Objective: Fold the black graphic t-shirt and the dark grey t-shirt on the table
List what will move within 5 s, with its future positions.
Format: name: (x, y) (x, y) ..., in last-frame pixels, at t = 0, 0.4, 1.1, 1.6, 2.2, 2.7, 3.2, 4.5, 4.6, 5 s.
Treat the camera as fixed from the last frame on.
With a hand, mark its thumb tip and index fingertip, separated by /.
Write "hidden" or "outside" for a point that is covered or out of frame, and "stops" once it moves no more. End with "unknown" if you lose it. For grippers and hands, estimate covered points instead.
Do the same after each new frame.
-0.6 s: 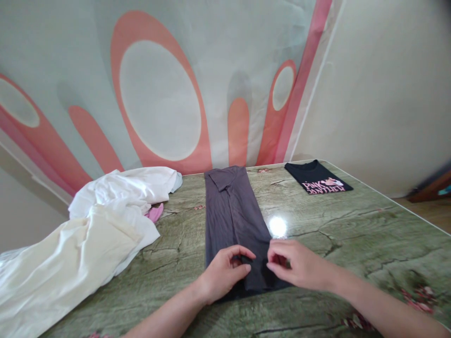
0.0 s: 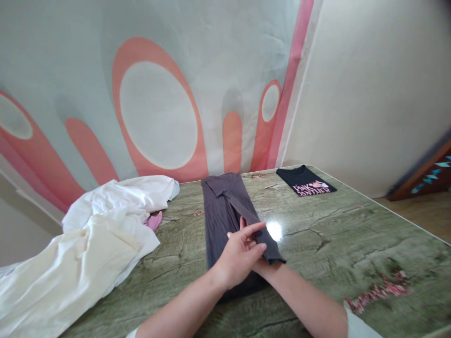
dark grey t-shirt: (234, 225) (239, 231) (240, 233) (244, 234) (243, 233) (238, 231) (239, 229) (243, 244) (244, 244) (238, 234)
left hand: (270, 248)/(268, 225) (253, 266)/(252, 241) (240, 261)/(244, 252) (256, 259)/(247, 250) (246, 277)/(252, 256) (244, 281)/(249, 259) (249, 260)/(245, 244) (227, 216)/(229, 216) (222, 205)/(222, 202) (219, 193)/(221, 192)

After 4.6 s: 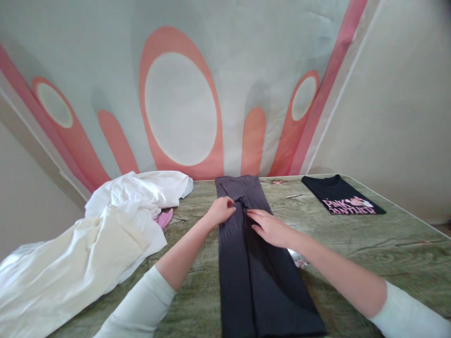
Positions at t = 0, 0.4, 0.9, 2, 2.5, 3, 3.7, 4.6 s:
dark grey t-shirt: (257, 263) (251, 248) (250, 247) (250, 245) stops
left hand: (236, 211)/(236, 207) (233, 196)/(236, 196) (231, 198)/(235, 196) (238, 205)/(242, 205) (254, 213)/(258, 204) (257, 222)/(258, 204) (259, 227)/(258, 211) (259, 304)/(268, 270)
right hand: (255, 227)/(246, 216) (245, 224)/(244, 208) (243, 226)/(240, 214) (247, 225)/(242, 214) (257, 212)/(251, 206) (260, 209)/(267, 196) (271, 226)/(270, 209) (280, 247)/(274, 226)

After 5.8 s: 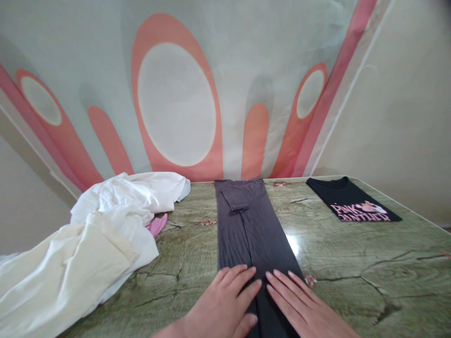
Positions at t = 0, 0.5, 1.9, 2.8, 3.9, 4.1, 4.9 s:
dark grey t-shirt: (252, 249) (255, 247) (248, 234) (248, 230) (249, 234) stops
left hand: (255, 323)/(266, 287) (246, 301)/(258, 270) (225, 188)/(222, 182) (234, 188)/(228, 188) (229, 190)/(229, 187) stops
right hand: (288, 319)/(269, 290) outside/(248, 333) (230, 203)/(230, 192) (266, 182)/(258, 179) (260, 177)/(261, 181) (260, 178)/(262, 181) (253, 183)/(252, 185)

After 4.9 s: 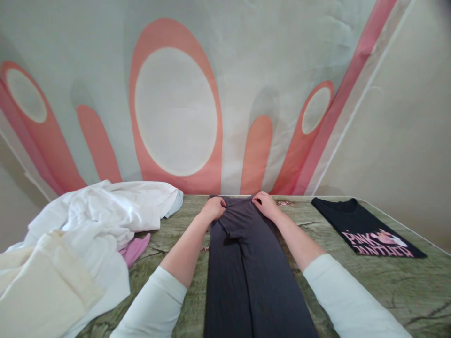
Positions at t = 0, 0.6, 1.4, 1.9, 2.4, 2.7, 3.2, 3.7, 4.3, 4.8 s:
dark grey t-shirt: (250, 269) (251, 275) (250, 272) (251, 275) (253, 282) (253, 280) (251, 280) (251, 279) (248, 264) (247, 263)
left hand: (223, 209)/(225, 207) (260, 234)/(257, 219) (235, 232)/(229, 214) (226, 220)/(226, 211) (218, 225)/(222, 223) (217, 222)/(221, 216) (212, 215)/(218, 211) (220, 214)/(223, 208) (231, 226)/(231, 213) (231, 226)/(231, 214)
right hand: (254, 201)/(253, 203) (252, 201)/(255, 199) (240, 213)/(240, 203) (234, 218)/(232, 207) (234, 221)/(232, 210) (230, 226)/(226, 219) (234, 238)/(222, 229) (227, 256)/(219, 236) (263, 196)/(259, 192) (260, 198)/(258, 199)

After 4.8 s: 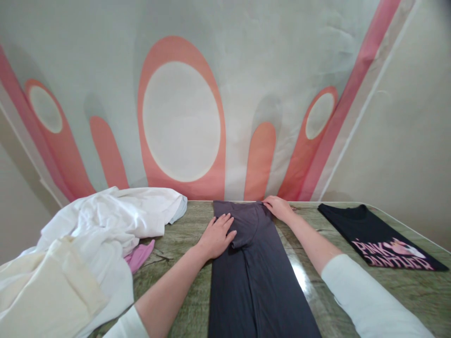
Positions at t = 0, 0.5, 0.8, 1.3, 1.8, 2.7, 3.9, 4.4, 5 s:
right hand: (265, 203)/(263, 204) (266, 199)/(265, 201) (268, 200)/(266, 201) (260, 208)/(258, 204) (258, 212)/(257, 203) (227, 232)/(227, 217) unknown

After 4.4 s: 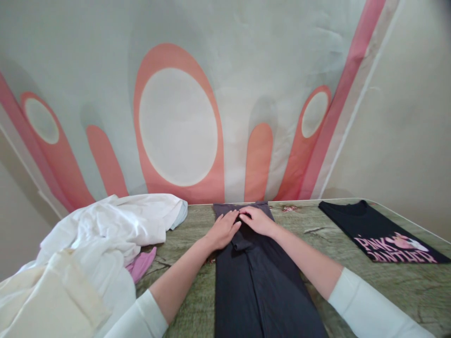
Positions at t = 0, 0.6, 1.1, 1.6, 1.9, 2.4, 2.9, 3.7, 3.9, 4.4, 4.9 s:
dark grey t-shirt: (258, 274) (256, 269) (256, 269) (256, 271) (258, 276) (261, 286) (264, 304) outside outside outside outside
left hand: (239, 225)/(242, 214) (242, 232)/(242, 217) (239, 229)/(240, 218) (227, 220)/(226, 215) (225, 218)/(227, 214) (235, 222)/(239, 219) (247, 243)/(252, 232) (247, 265)/(248, 263) (247, 270)/(249, 268) (251, 265)/(250, 266) (249, 260)/(250, 259)
right hand: (241, 216)/(237, 212) (261, 204)/(262, 205) (261, 201)/(262, 203) (256, 204)/(254, 206) (256, 206)/(253, 206) (256, 206)/(253, 204) (255, 217)/(251, 211) (279, 315)/(265, 290) (281, 325)/(267, 313) outside outside

